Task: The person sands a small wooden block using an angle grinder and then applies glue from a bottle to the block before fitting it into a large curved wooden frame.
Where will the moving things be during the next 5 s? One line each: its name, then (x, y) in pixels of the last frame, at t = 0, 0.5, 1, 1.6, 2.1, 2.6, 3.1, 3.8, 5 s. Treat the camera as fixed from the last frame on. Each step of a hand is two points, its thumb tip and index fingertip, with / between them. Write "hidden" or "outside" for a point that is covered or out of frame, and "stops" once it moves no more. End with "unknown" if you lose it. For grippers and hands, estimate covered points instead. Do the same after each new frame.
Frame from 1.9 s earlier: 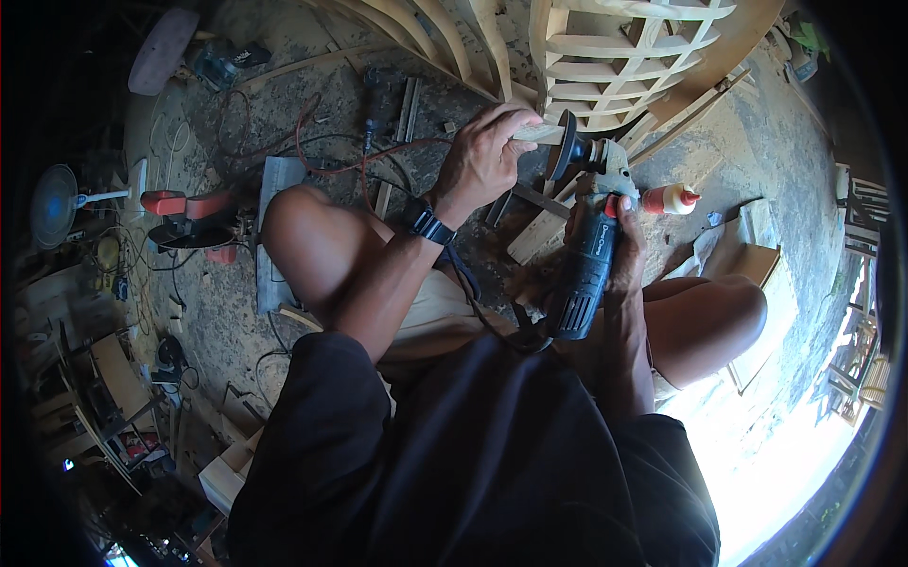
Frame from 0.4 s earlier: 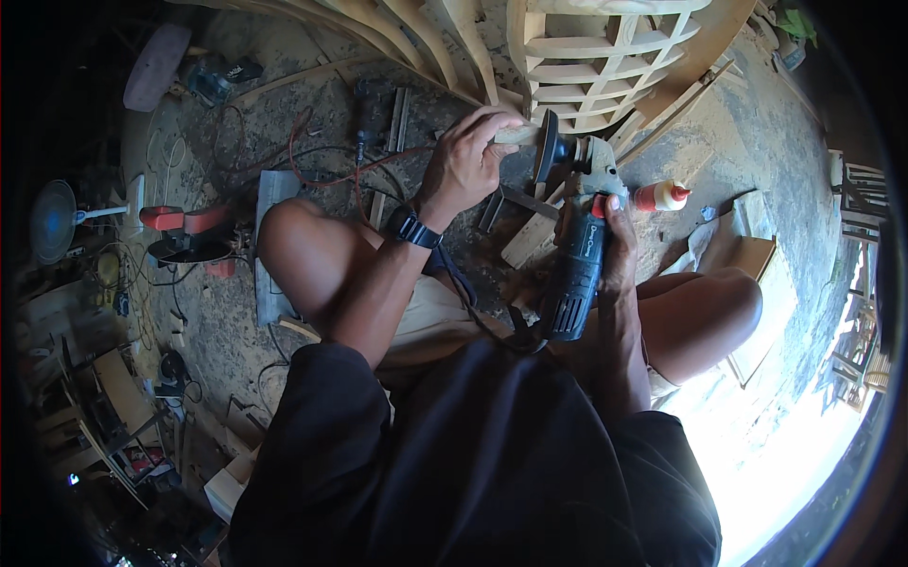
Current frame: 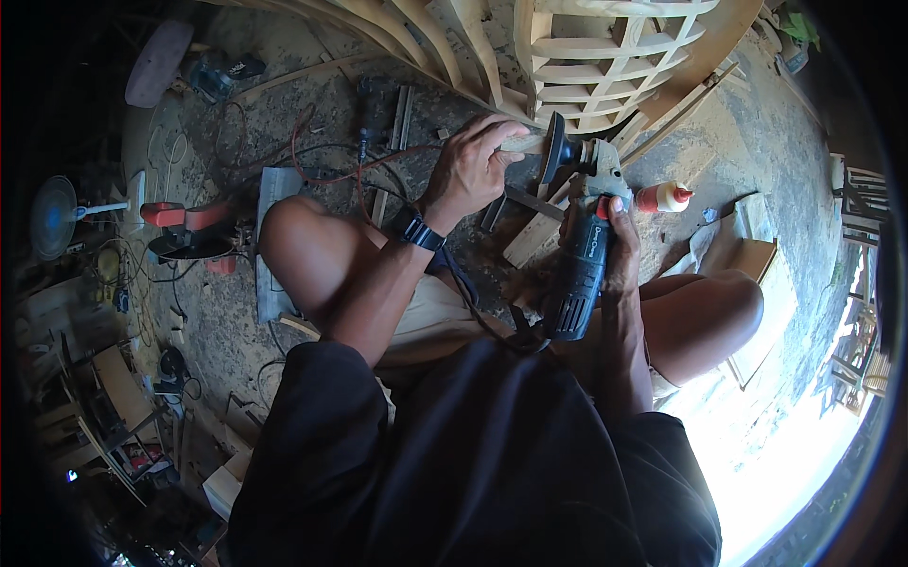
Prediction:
small wooden block: (521, 143) (522, 151) (517, 140) (522, 148) (521, 140) (525, 145) (522, 146) (530, 140) outside
left hand: (512, 150)/(522, 127) (511, 158)/(525, 136) (516, 147)/(521, 125) (516, 154)/(524, 131) (520, 148)/(522, 125) (520, 150)/(523, 128) (511, 151)/(525, 129) (516, 143)/(525, 123) outside
right hand: (613, 200)/(597, 188) (615, 199)/(598, 189) (615, 198)/(599, 188) (614, 199)/(599, 187) (616, 197)/(601, 184) (620, 197)/(604, 187) (619, 198)/(600, 187) (620, 196)/(601, 184) (629, 198)/(628, 174)

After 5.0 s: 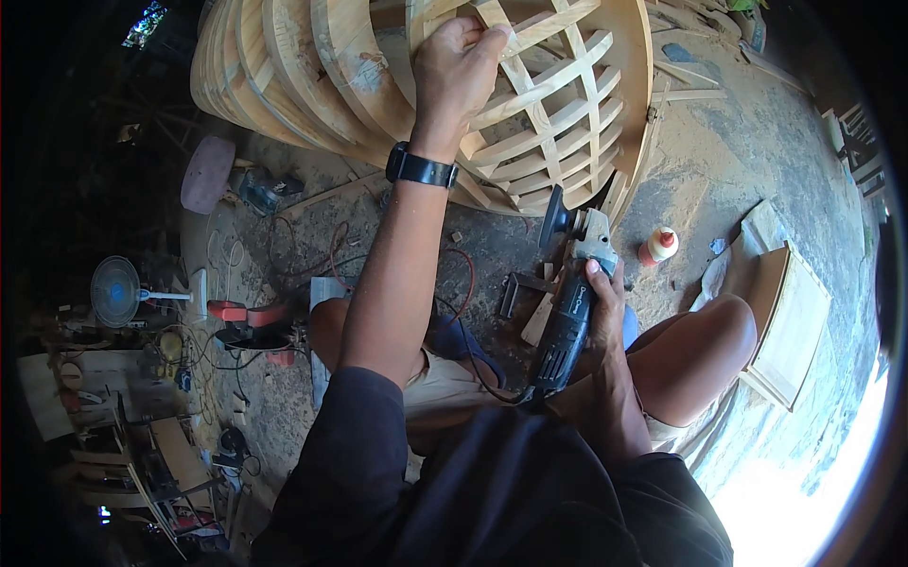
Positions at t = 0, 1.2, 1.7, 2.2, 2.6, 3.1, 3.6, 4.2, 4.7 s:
angle grinder: (575, 295) (582, 294) (585, 293) (588, 298) (560, 311) (514, 294) (503, 273) (488, 256) (496, 239)
left hand: (504, 27)/(495, 29) (486, 18)/(500, 35) (492, 16)/(479, 40) (489, 11)/(491, 31) (503, 12)/(485, 21) (519, 17)/(487, 17) (508, 19)/(478, 23) (510, 21)/(477, 28) (517, 29)/(494, 39)
right hand: (589, 263)/(597, 239) (601, 259)/(605, 245) (598, 262)/(607, 243) (595, 266)/(611, 244) (570, 279)/(558, 278) (526, 264)/(502, 275) (500, 252)/(496, 264) (480, 255)/(504, 242) (568, 232)/(563, 236)

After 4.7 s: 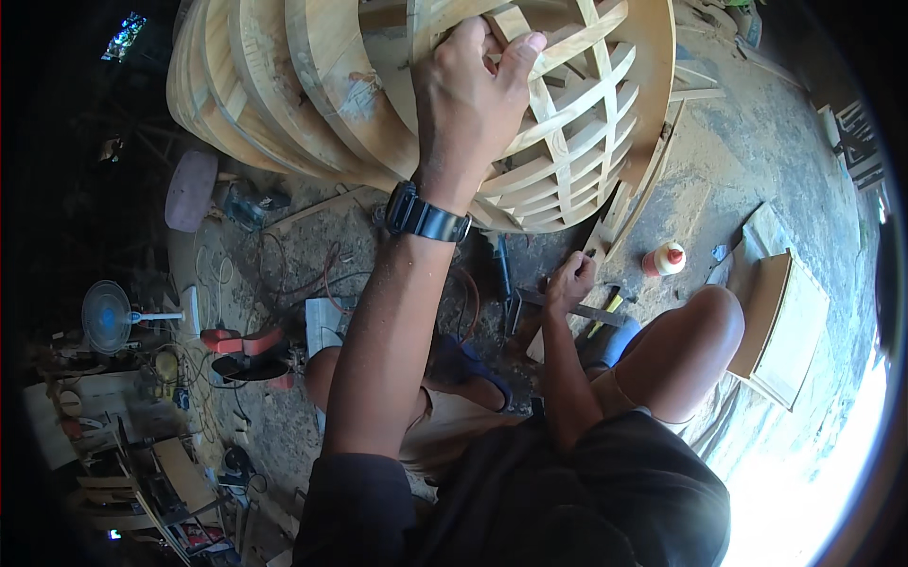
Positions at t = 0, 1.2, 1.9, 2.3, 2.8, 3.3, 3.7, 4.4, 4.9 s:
left hand: (541, 37)/(508, 47) (509, 22)/(490, 41) (527, 6)/(494, 20) outside/(489, 5) (522, 10)/(494, 20) (530, 5)/(502, 14) outside/(497, 2) (536, 16)/(500, 24) (554, 29)/(515, 22)
right hand: (574, 246)/(568, 249) (520, 36)/(512, 28) (508, 45)/(508, 43) (503, 43)/(508, 50) (511, 43)/(505, 39) (517, 45)/(497, 36) (517, 27)/(510, 35) (594, 141)/(593, 130) (571, 307)/(576, 290)

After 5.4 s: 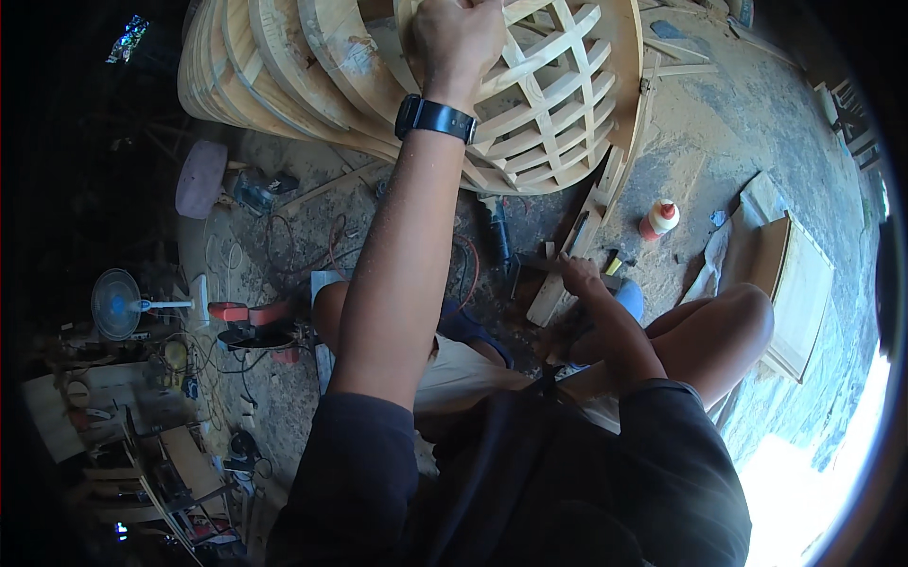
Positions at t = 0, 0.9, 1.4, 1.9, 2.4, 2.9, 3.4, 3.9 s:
left hand: outside outside outside outside outside outside/(488, 2) (493, 10)/(479, 14) (503, 9)/(491, 14)
right hand: (567, 276)/(564, 257) (566, 251)/(565, 246) (560, 252)/(568, 246) (560, 253)/(567, 246) (561, 250)/(567, 242) (544, 245)/(551, 233) (486, 245)/(501, 240) (496, 239)/(503, 233)

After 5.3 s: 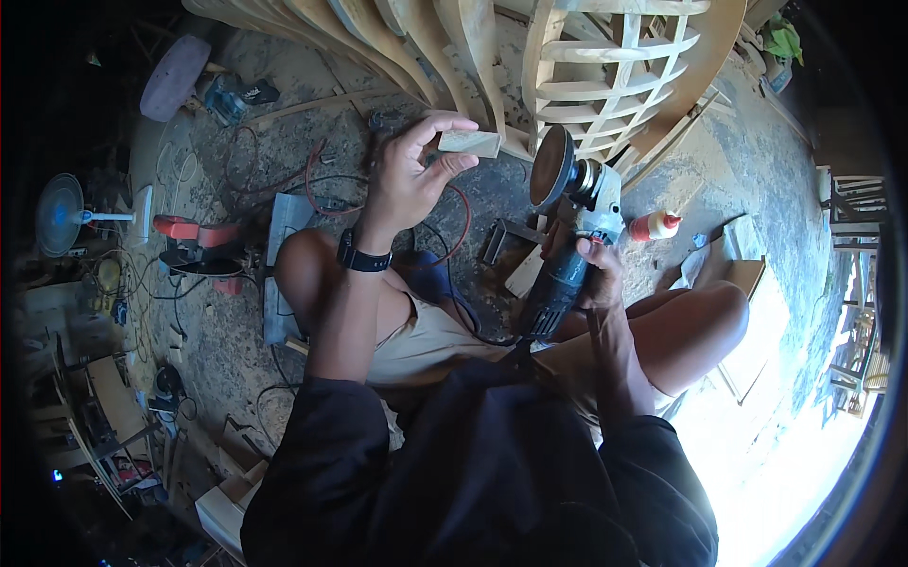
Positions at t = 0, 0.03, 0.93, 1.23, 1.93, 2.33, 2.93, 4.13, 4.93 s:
angle grinder: (570, 255) (571, 259) (585, 252) stops
small wooden block: (470, 143) (473, 147) (518, 178) (522, 182) (524, 183) (524, 184) (525, 183) (520, 176) (523, 184)
left hand: (472, 156)/(470, 124) (476, 160)/(474, 128) (512, 185)/(521, 160) (516, 187)/(524, 164) (515, 188)/(525, 166) (518, 190)/(527, 167) (515, 187)/(526, 165) (515, 184)/(521, 158) (519, 190)/(521, 162)
right hand: (585, 241)/(567, 215) (586, 241)/(568, 216) (613, 244)/(577, 222) (619, 244)/(578, 221) stops

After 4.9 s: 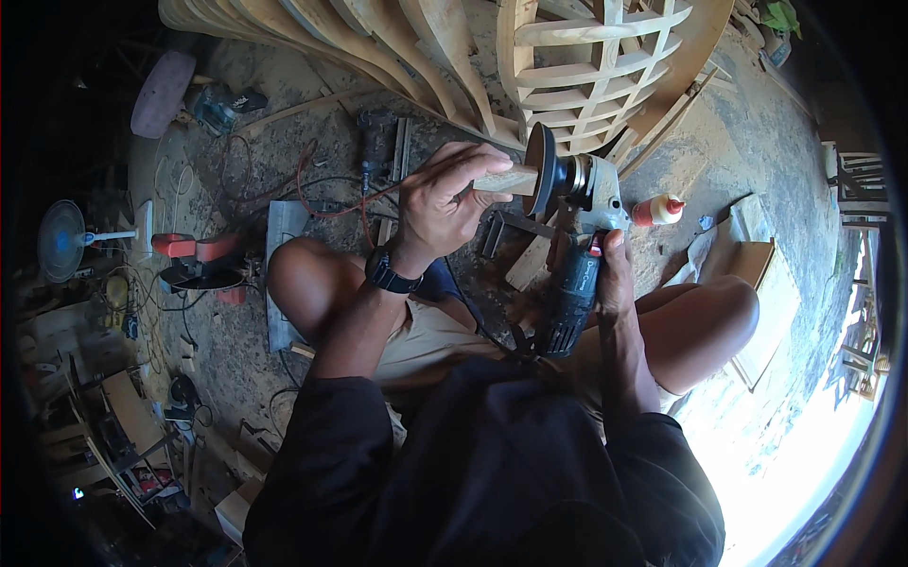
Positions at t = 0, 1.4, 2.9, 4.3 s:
angle grinder: (579, 252) (521, 219) (533, 189) (571, 174)
small wooden block: (506, 180) (281, 118) (388, 100) outside
left hand: (504, 186)/(502, 156) (272, 141)/(264, 122) (398, 111)/(387, 95) outside
right hand: (622, 234)/(579, 207) (539, 198)/(511, 208) (528, 199)/(542, 190) outside

